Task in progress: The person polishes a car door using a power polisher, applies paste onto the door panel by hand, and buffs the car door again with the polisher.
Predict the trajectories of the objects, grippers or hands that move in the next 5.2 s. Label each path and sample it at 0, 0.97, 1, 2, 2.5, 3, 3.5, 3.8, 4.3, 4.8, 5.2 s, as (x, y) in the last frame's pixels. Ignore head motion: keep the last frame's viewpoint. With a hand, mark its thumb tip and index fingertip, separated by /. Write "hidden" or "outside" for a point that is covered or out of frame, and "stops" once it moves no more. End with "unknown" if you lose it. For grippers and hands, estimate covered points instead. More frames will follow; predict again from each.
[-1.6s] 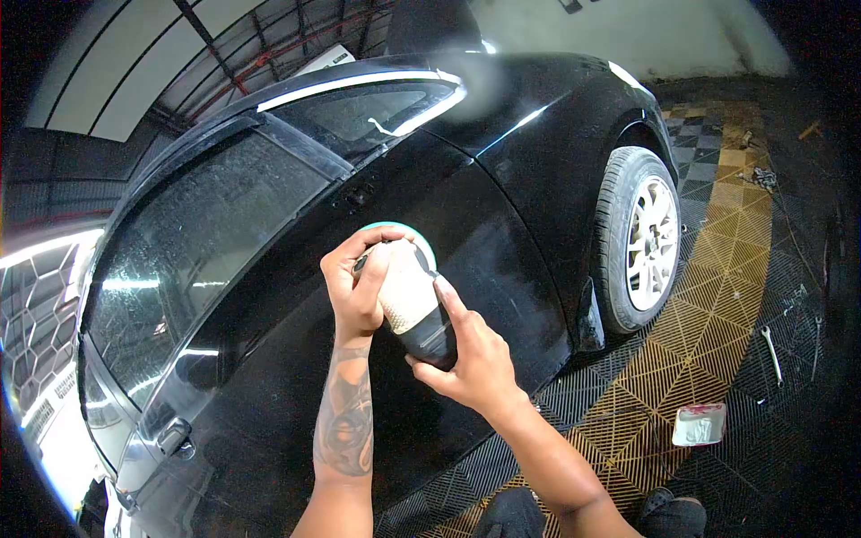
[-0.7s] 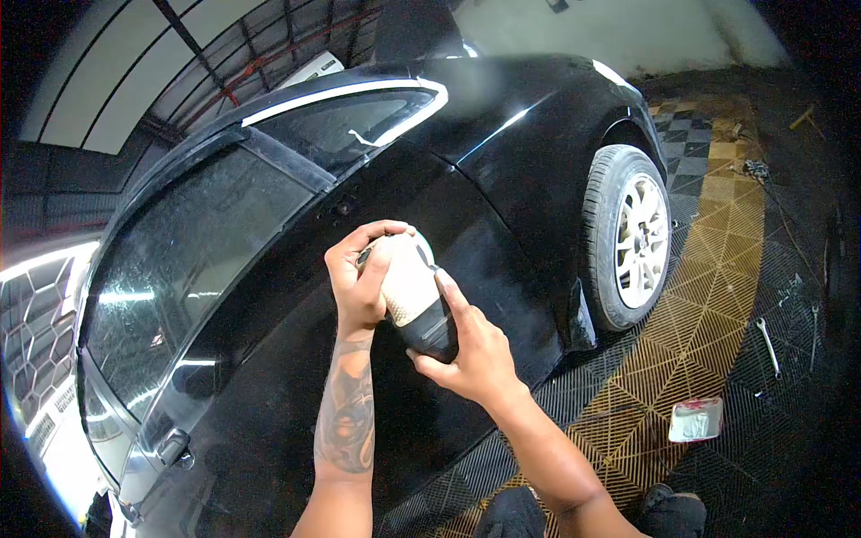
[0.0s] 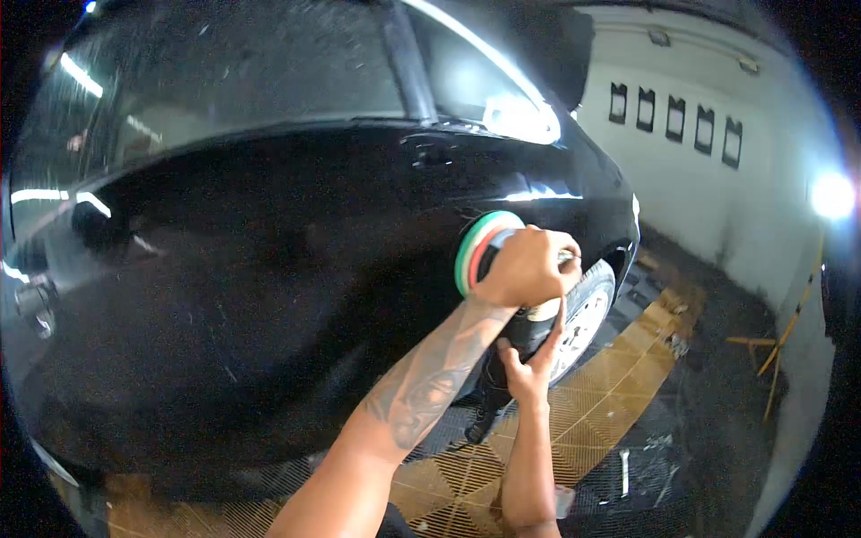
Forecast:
power polisher with green pad: (530, 312) (524, 321) (522, 321) (499, 300) (545, 279) (550, 269) (553, 276) (528, 288) (389, 337) (226, 387) (255, 402)
left hand: (572, 265)/(572, 258) (570, 283)/(560, 287) (568, 279)/(560, 278) (527, 245)/(526, 231) (574, 224)/(571, 220) (578, 214)/(568, 211) (580, 226)/(573, 217) (559, 245)/(554, 226) (409, 281)/(420, 260) (168, 344)/(177, 318) (188, 368)/(197, 341)
right hand: (500, 342)/(566, 297) (502, 349)/(564, 314) (503, 348)/(564, 313) (451, 361)/(521, 300) (501, 333)/(560, 283) (508, 327)/(567, 275) (514, 327)/(569, 279) (483, 345)/(542, 288) (355, 401)/(441, 323) (276, 485)/(324, 406) (318, 486)/(336, 440)

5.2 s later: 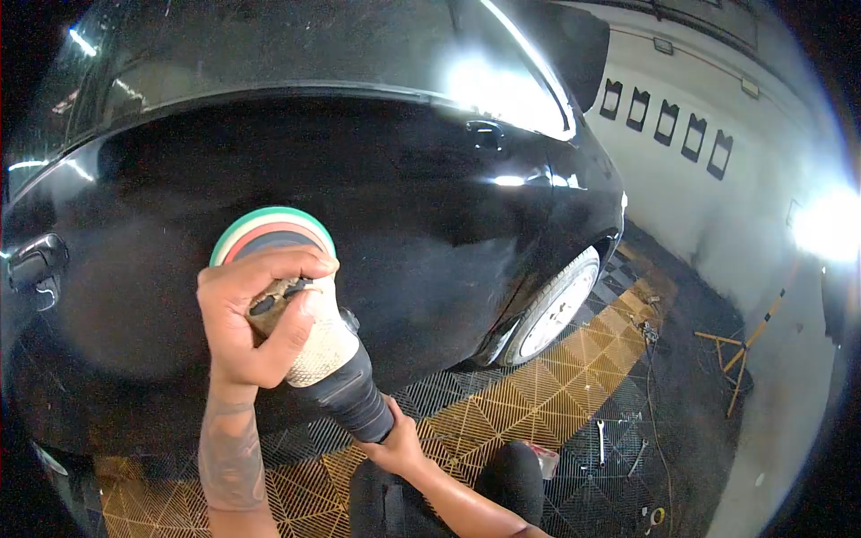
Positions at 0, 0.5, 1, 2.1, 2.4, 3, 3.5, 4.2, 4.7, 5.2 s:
power polisher with green pad: (320, 347) (413, 309) (402, 364) (499, 468) (505, 466) (507, 464) (518, 466) (502, 474) (507, 466) (521, 443)
left hand: (306, 300)/(321, 270) (446, 262)/(443, 225) (442, 447)/(422, 403) (464, 505)/(437, 472) (470, 504)/(444, 472) (473, 504)/(450, 474) (480, 500)/(459, 471) (471, 501)/(453, 474) (473, 500)/(454, 476) (472, 499)/(466, 467)
right hand: (356, 438)/(372, 390) (402, 401)/(423, 371) (395, 474)/(397, 432) (533, 449)/(530, 444) (534, 462)/(531, 457) (607, 377)/(597, 369) (501, 264)/(524, 221) (443, 284)/(481, 239) (483, 271)/(504, 225) (264, 381)/(252, 310)

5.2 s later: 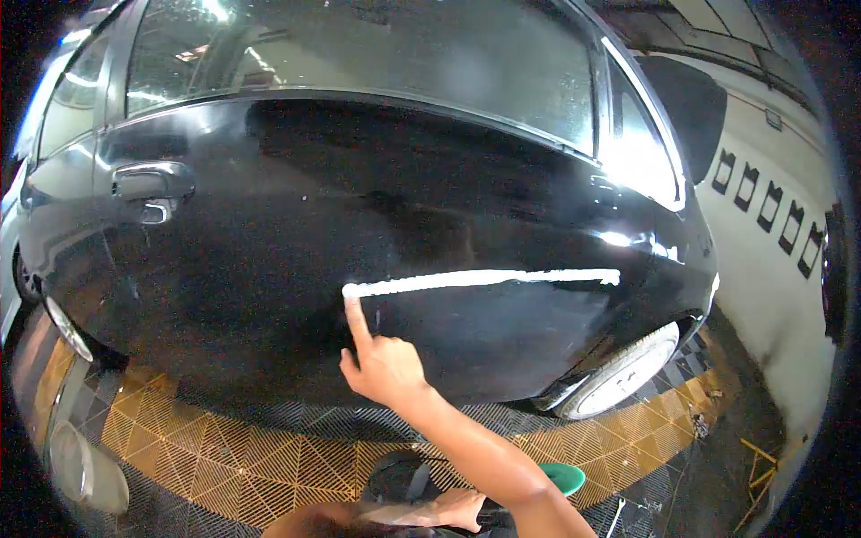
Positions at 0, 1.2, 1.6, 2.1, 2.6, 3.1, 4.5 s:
power polisher with green pad: (545, 491) (546, 506) (544, 506) (548, 507) (534, 509) (520, 504) (534, 505)
right hand: (349, 354)/(362, 291) (455, 360)/(508, 330) (485, 376)/(533, 342) (506, 361)/(556, 326) (438, 400)/(486, 376) (536, 496)/(558, 462) (569, 494)/(585, 475)

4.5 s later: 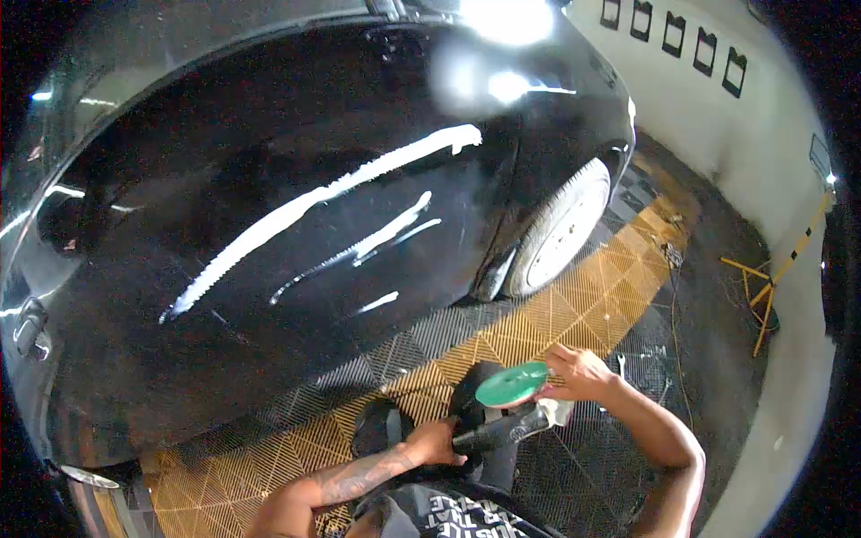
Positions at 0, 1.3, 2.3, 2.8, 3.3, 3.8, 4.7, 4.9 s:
power polisher with green pad: (509, 420) (498, 220) (247, 331) (392, 238) (505, 220) (341, 300) (238, 318) (316, 275)
left hand: (462, 461)/(454, 426) (506, 304)/(501, 275) (321, 399)/(322, 326) (434, 339)/(436, 279) (505, 273)/(486, 233) (332, 283)/(322, 243) (163, 311)/(154, 271) (265, 238)/(253, 203)
right hand: (539, 399)/(550, 371) (452, 341)/(459, 329) (352, 382)/(359, 358) (409, 354)/(421, 340) (462, 334)/(469, 327) (376, 374)/(382, 362) (361, 386)/(367, 351) (407, 366)/(414, 332)

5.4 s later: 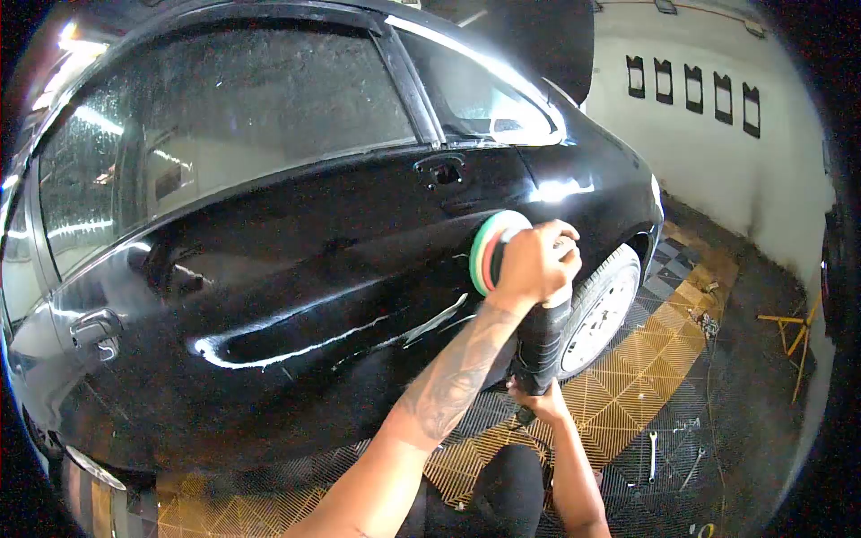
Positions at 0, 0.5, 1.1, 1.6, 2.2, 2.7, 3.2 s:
power polisher with green pad: (541, 307) (500, 359) (295, 407) (333, 418) (507, 359) (392, 398) (268, 433)
left hand: (572, 254)/(570, 241) (535, 327)/(536, 316) (258, 407)/(251, 391) (295, 417)/(285, 399) (541, 334)/(543, 325) (408, 394)/(407, 381) (237, 431)/(228, 414)
right hand: (509, 396)/(516, 380) (466, 427)/(473, 415) (360, 454)/(363, 433) (417, 454)/(422, 427) (466, 430)/(475, 414) (397, 454)/(408, 436) (347, 478)/(345, 453)

